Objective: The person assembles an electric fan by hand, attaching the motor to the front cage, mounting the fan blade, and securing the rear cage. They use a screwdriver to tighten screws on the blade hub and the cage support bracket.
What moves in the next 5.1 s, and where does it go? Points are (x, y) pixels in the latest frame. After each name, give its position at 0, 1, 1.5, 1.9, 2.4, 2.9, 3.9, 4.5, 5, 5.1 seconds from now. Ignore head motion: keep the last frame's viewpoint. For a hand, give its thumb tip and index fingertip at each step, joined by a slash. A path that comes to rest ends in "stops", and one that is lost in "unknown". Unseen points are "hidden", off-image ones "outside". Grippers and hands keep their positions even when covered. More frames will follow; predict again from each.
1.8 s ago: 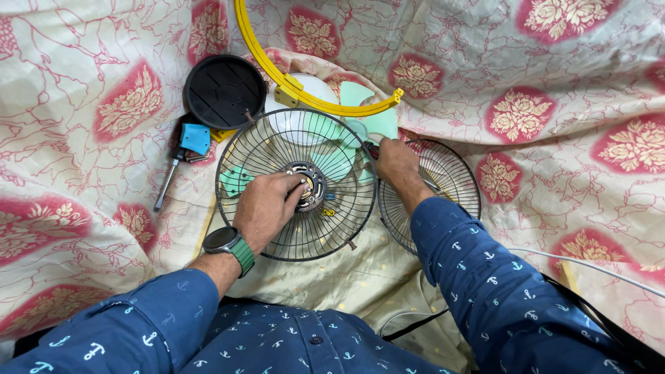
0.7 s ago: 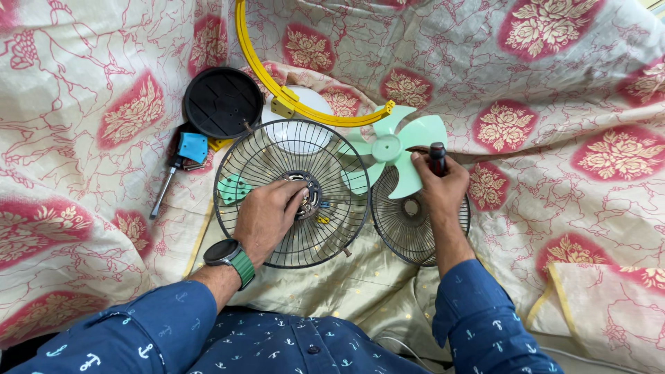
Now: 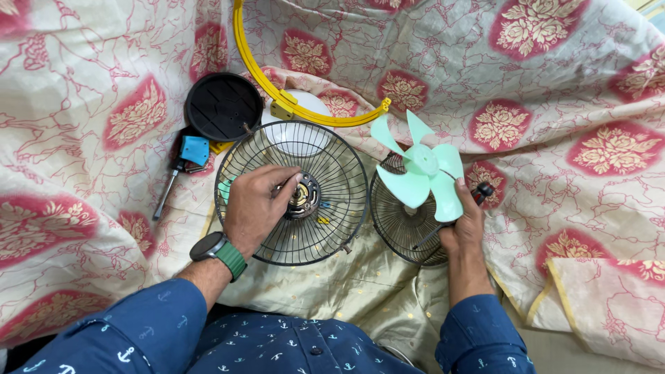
mint green fan blade: (421, 161) (322, 195) (314, 190) (311, 190) (313, 175) (326, 174) (318, 184) stops
red and black handled screwdriver: (473, 199) (397, 192) (387, 192) (383, 189) (389, 185) (397, 188) (394, 182) (389, 180) stops
left hand: (296, 178)/(297, 171) (281, 177)/(276, 168) (296, 183)/(276, 173) (289, 184)/(273, 176) (263, 181)/(271, 175) (313, 195)/(309, 181) (241, 154)/(276, 174) (288, 195)/(278, 191) (287, 197)/(272, 194) (286, 198)/(271, 196)
right hand: (458, 184)/(449, 176) (370, 198)/(371, 196) (360, 193)/(360, 192) (357, 193)/(357, 192) (364, 183)/(362, 184) (374, 182)/(371, 186) (367, 186)/(368, 186) (363, 188)/(366, 184) (362, 181)/(365, 178) (361, 181)/(365, 178)

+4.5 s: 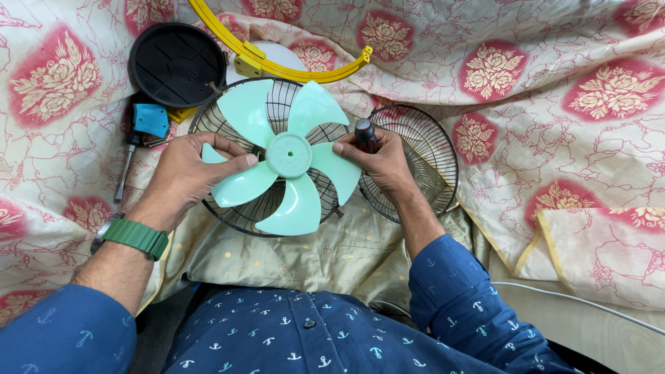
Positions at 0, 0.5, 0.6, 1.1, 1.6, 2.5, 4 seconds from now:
red and black handled screwdriver: (366, 139) (364, 134) (363, 134) (355, 117) (338, 106) (344, 134) (312, 149)
left hand: (253, 163)/(242, 158) (253, 165)/(237, 163) (252, 166)/(237, 165) (256, 181)/(244, 178) (258, 197)/(257, 190) (259, 170)/(243, 170) (279, 163)/(281, 152)
right hand: (338, 149)/(341, 145) (336, 142)/(340, 138) (335, 142)/(340, 138) (331, 127)/(337, 118) (314, 117)/(320, 106) (319, 140)/(328, 135) (290, 160)/(313, 156)

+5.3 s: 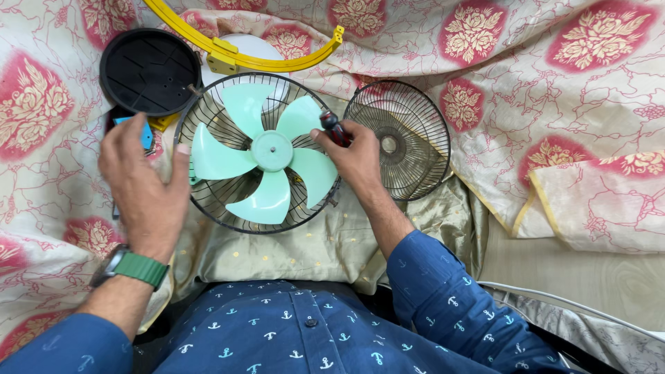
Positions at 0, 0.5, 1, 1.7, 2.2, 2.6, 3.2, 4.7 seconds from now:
mint green fan blade: (271, 151) (260, 150) (269, 149) (287, 122) (341, 90) (410, 95) (418, 103) (415, 105)
black wire fan cage with motor: (260, 153) (249, 152) (255, 152) (262, 127) (312, 105) (383, 108) (395, 110) (395, 110)
red and black handled screwdriver: (336, 131) (351, 152) (352, 162) (382, 150) (423, 131) (463, 145) (470, 160) (464, 165)
left hand: (182, 150)/(138, 122) (172, 160)/(185, 175) (181, 151)/(203, 167) (201, 151)/(208, 152) (215, 56)/(200, 52) (206, 46)/(201, 57) (273, 141)/(267, 127) (299, 199)/(297, 166)
right hand: (314, 134)/(329, 144) (325, 149)/(332, 157) (332, 167)/(327, 162) (357, 150)/(353, 152) (397, 129)/(384, 127) (439, 137)/(425, 132) (447, 150)/(437, 147) (443, 154)/(432, 151)

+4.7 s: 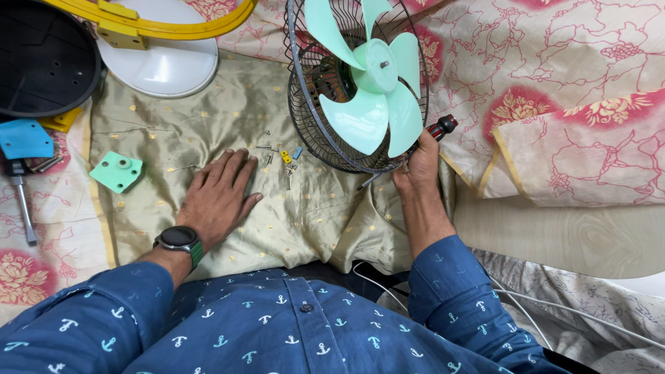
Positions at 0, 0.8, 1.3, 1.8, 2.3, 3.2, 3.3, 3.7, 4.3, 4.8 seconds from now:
mint green fan blade: (377, 66) (382, 65) (377, 62) (380, 57) (385, 52) (362, 43) (350, 42) (331, 44) (301, 30) (246, 49)
black wire fan cage with motor: (355, 75) (360, 73) (355, 72) (358, 65) (363, 61) (334, 56) (320, 56) (298, 59) (258, 50) (191, 68)
red and black handled screwdriver: (436, 131) (438, 133) (435, 130) (437, 128) (441, 125) (424, 120) (419, 118) (407, 120) (393, 112) (371, 111)
yellow curved bracket on white base: (120, 22) (120, 22) (120, 22) (120, 22) (119, 18) (169, 77) (175, 85) (182, 100) (191, 99) (167, 121)
left hand: (261, 194)/(252, 157) (280, 187)/(274, 146) (273, 203)/(292, 182) (257, 137)/(239, 115) (98, 5)/(94, 6) (161, 29)/(149, 25) (170, 43)/(159, 38) (180, 56)/(172, 55) (182, 55)/(163, 39) outside/(72, 17)
right hand: (413, 121)/(401, 118) (413, 121)/(401, 115) (411, 119)/(400, 115) (414, 115)/(402, 111) (417, 111)/(405, 107) (399, 108)/(386, 102) (393, 107)/(377, 102) (382, 108)/(364, 104) (365, 100)/(348, 101) (340, 106)/(338, 111)

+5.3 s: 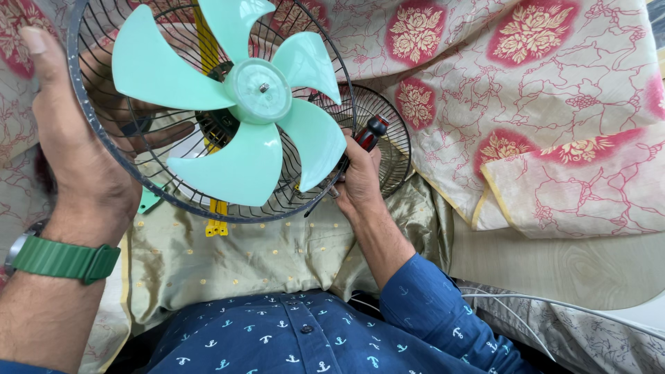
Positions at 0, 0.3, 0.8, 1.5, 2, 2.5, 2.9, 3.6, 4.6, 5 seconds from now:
mint green fan blade: (260, 90) (255, 97) (239, 118) (229, 114) (227, 123) (229, 130) (224, 130) (224, 119) (226, 98) (222, 99)
black wire fan cage with motor: (220, 100) (218, 102) (216, 113) (210, 109) (206, 114) (206, 118) (202, 122) (205, 116) (210, 120) (203, 116)
red and black handled screwdriver: (365, 140) (364, 144) (351, 163) (356, 154) (343, 158) (346, 158) (348, 154) (345, 150) (338, 142) (335, 141)
yellow curved bracket on white base: (212, 130) (212, 130) (212, 130) (212, 130) (212, 130) (212, 130) (212, 130) (212, 130) (211, 150) (211, 151)
left hand: (39, 75)/(142, 52) (42, 67)/(137, 53) (53, 60)/(128, 66) outside/(129, 17) outside/(136, 21) (95, 3)/(141, 38) (76, 11)/(130, 40) (60, 18)/(135, 36) (218, 223)/(219, 210) (223, 226)/(226, 206)
right hand: (336, 135)/(340, 140) (337, 141)/(331, 134) (331, 153)/(323, 150) (341, 138)/(320, 143) (326, 144)/(311, 155) (323, 143)/(310, 160) (327, 138)/(312, 157) (324, 133)/(312, 150) (320, 120)/(306, 133) (316, 121)/(304, 135)

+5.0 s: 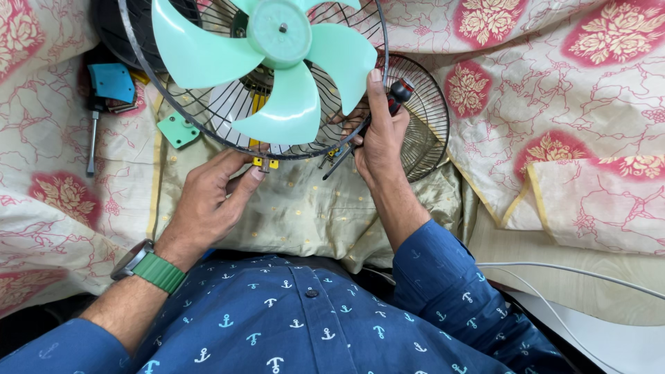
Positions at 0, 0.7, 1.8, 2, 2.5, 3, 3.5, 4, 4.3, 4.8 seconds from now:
mint green fan blade: (281, 31) (262, 57) (266, 63) (269, 60) (273, 27) (275, 27) (271, 23) (271, 28) (268, 22) (274, 27)
black wire fan cage with motor: (258, 47) (237, 56) (244, 55) (248, 53) (250, 30) (253, 26) (252, 23) (253, 22) (250, 18) (257, 23)
red and black handled screwdriver: (391, 104) (379, 108) (334, 154) (333, 155) (346, 141) (411, 124) (337, 155) (312, 173) (311, 175) (310, 169)
yellow curved bracket on white base: (259, 88) (258, 90) (259, 91) (260, 89) (263, 66) (261, 65) (259, 59) (262, 62) stops
small yellow clip: (331, 153) (331, 153) hidden hidden hidden (380, 99) (304, 129) (278, 156) stops
left hand: (258, 172)/(263, 151) (259, 181)/(265, 167) (263, 183)/(270, 172) (270, 180)/(275, 171) (274, 155)/(275, 144) (274, 152)/(274, 145) (268, 147)/(269, 137) (270, 150)/(270, 169) (267, 148)/(271, 146) (265, 148)/(268, 151)
right hand: (377, 76)/(357, 91) (368, 84)/(348, 103) (338, 157)/(331, 142) (333, 161)/(335, 152) (331, 145)/(344, 140) (378, 105)/(381, 104) (304, 143)/(314, 129) (281, 167)/(289, 152) (283, 172)/(287, 145) (280, 172)/(282, 158)

